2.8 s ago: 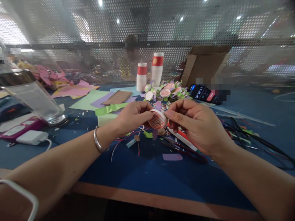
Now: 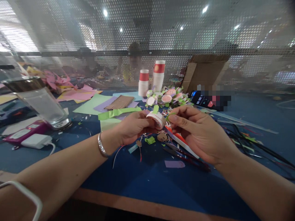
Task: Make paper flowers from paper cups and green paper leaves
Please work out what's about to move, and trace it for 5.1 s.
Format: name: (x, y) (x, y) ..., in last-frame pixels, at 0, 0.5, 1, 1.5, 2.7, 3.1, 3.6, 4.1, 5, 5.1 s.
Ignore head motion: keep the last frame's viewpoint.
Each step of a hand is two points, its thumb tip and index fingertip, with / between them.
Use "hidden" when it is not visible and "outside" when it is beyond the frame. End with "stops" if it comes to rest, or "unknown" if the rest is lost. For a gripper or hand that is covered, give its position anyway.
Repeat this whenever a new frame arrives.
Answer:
paper cup flower with red grid pattern: (156, 120) (157, 121) (158, 122) (158, 122) (158, 126) (154, 117) (153, 112) (152, 110) (154, 113) (154, 112)
small green paper leaf: (168, 118) (168, 115) (168, 114) (170, 112) (159, 120) hidden hidden hidden hidden hidden
left hand: (159, 127)/(161, 123) (162, 128)/(164, 125) (168, 129)/(163, 125) (169, 129)/(163, 124) (161, 133)/(154, 126) (157, 119)/(148, 115) (156, 114)/(146, 112) (155, 114)/(147, 111) (155, 115)/(149, 110) (153, 115)/(149, 109)
right hand: (168, 118)/(172, 116) (166, 117)/(171, 117) (166, 117)/(170, 120) (167, 115)/(166, 121) (157, 130)/(161, 125) (163, 119)/(162, 125) (151, 138)/(148, 138) (156, 139)/(152, 142) (175, 126)/(177, 129) (179, 125)/(184, 130)

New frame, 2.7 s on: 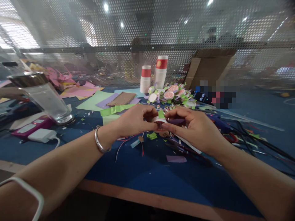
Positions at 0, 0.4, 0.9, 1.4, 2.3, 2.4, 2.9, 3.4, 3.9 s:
paper cup flower with red grid pattern: (160, 122) (156, 112) (155, 107) (154, 105) (157, 108) (156, 107) stops
left hand: (163, 128)/(156, 121) (159, 114)/(150, 111) (159, 109)/(148, 107) (157, 109)/(149, 107) (157, 111)/(151, 106) (156, 110)/(151, 105) (152, 111)/(149, 104) stops
right hand: (160, 125)/(163, 120) (165, 114)/(164, 120) (153, 134)/(150, 134) (158, 134)/(154, 137) (177, 122)/(179, 125) (181, 121)/(186, 126) (199, 119)/(206, 125) (202, 116)/(208, 122) (182, 138)/(192, 141)

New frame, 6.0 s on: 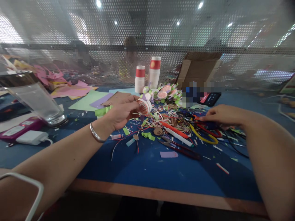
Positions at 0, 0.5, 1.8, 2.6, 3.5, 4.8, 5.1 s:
paper cup flower with red grid pattern: (144, 107) (143, 109) (145, 109) (142, 107) (141, 106) (140, 105) (140, 103)
blue hot glue gun: (208, 122) (210, 101) (189, 96) (188, 99) (189, 100) (188, 100) (186, 101)
right hand: (198, 118)/(209, 125) (205, 104)/(208, 106) (179, 107)/(190, 115) (179, 113)/(191, 122) (180, 114)/(191, 120) (180, 113)/(194, 121) (179, 111)/(191, 119)

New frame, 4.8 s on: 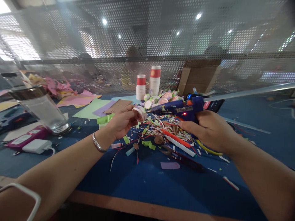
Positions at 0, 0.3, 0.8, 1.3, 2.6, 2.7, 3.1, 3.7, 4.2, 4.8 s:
paper cup flower with red grid pattern: (139, 114) (139, 111) (140, 113) (142, 115) (150, 123) (151, 125) (152, 125) (152, 126) (147, 119) (143, 111)
blue hot glue gun: (187, 109) (185, 110) (191, 103) (191, 107) hidden hidden hidden hidden hidden (187, 126)
left hand: (139, 115)/(139, 115) (139, 115)/(140, 110) (142, 113)/(143, 111) (145, 114)/(145, 112) (151, 122)/(150, 121) (152, 122)/(151, 122) (154, 124)/(152, 124) (154, 124)/(152, 125) (148, 119)/(148, 119) (143, 113)/(141, 113)
right hand: (180, 122)/(195, 131) (179, 120)/(191, 129) (178, 116)/(190, 122) (177, 113)/(185, 120) (164, 126)/(162, 126) (164, 127)/(162, 128) (163, 130)/(164, 133) (162, 131)/(163, 135) (169, 126)/(173, 133) (180, 123)/(184, 128)

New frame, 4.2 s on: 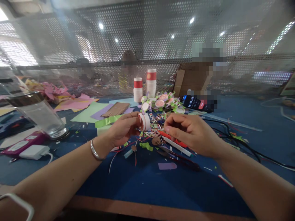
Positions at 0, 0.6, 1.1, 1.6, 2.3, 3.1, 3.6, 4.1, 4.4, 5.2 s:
paper cup flower with red grid pattern: (144, 122) (140, 114) (137, 113) (137, 113) (136, 113) stops
blue hot glue gun: hidden (183, 126) (183, 127) (187, 108) (184, 110) (179, 110) (179, 112) (180, 113) stops
left hand: (145, 121)/(145, 121) (140, 115)/(138, 115) (139, 113)/(136, 112) (138, 113)/(137, 111) (137, 112)/(137, 110) (136, 112)/(138, 109) (135, 115)/(137, 109) stops
right hand: (165, 128)/(169, 134) (176, 124)/(180, 129) (174, 130)/(186, 133) (180, 113)/(188, 117) (174, 115)/(188, 123) (169, 118)/(178, 126) (166, 121)/(181, 135) (167, 122)/(180, 134) (167, 122)/(180, 134) (168, 123)/(179, 132)

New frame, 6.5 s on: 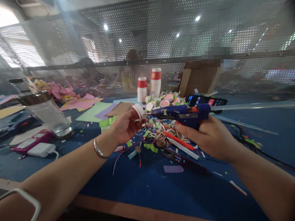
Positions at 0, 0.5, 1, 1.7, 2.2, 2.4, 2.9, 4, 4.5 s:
paper cup flower with red grid pattern: (138, 112) (138, 113) (141, 113) (145, 113) (146, 114) (146, 114) (146, 116) (154, 121) (156, 123)
blue hot glue gun: (187, 115) (187, 115) (195, 109) (193, 125) (193, 126) (193, 126) (193, 126) hidden hidden
small green paper leaf: hidden hidden hidden (152, 148) (152, 148) (152, 148) (151, 146) (164, 124) (165, 127)
left hand: (139, 114)/(141, 109) (140, 113)/(141, 107) (139, 112)/(143, 111) (141, 115)/(142, 115) (140, 115)/(141, 117) (141, 115)/(141, 117) (141, 114)/(142, 116) (150, 125)/(153, 124) (151, 127)/(155, 125)
right hand: (174, 123)/(186, 136) (175, 123)/(186, 134) (179, 114)/(196, 128) (188, 117)/(194, 122) (155, 149)/(151, 147) (155, 149)/(149, 147) (156, 147)/(150, 150) (163, 124)/(166, 123) (163, 124)/(166, 123)

